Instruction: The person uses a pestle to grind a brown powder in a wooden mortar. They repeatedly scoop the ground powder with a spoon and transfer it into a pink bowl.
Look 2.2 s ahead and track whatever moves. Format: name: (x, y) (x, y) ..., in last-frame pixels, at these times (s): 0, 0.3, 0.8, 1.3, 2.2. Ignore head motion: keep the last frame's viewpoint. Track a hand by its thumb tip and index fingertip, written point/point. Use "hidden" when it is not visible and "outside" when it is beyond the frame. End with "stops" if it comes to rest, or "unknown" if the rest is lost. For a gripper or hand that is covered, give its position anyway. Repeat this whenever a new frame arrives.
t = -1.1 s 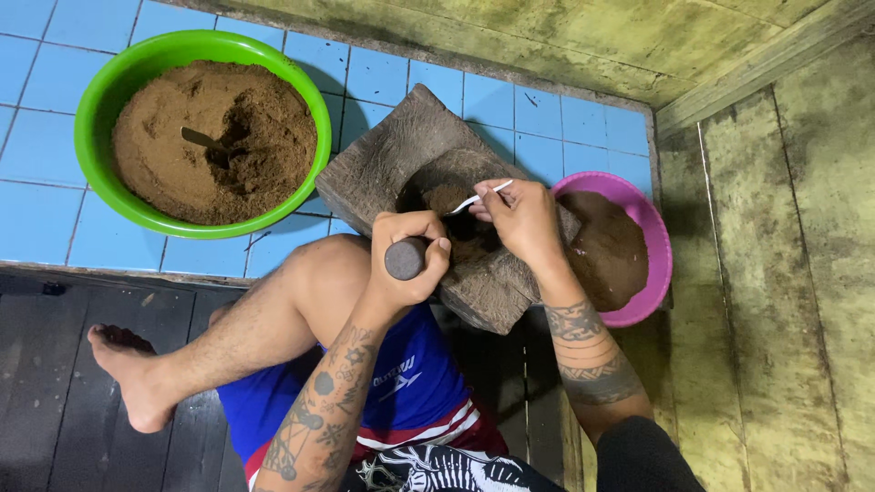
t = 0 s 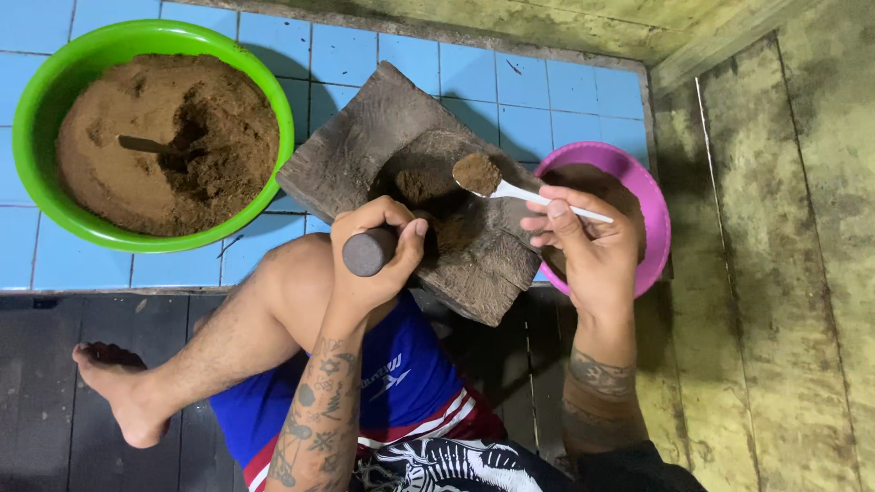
white plastic spoon: (522, 194) (618, 174) (688, 231) (629, 242) (647, 239)
left hand: (416, 213)/(410, 244) (411, 221)/(397, 250) (412, 222)/(397, 252) stops
right hand: (555, 203)/(547, 186) (655, 188)/(646, 170) (712, 249)/(709, 237) (645, 255)/(643, 246) (637, 254)/(644, 244)

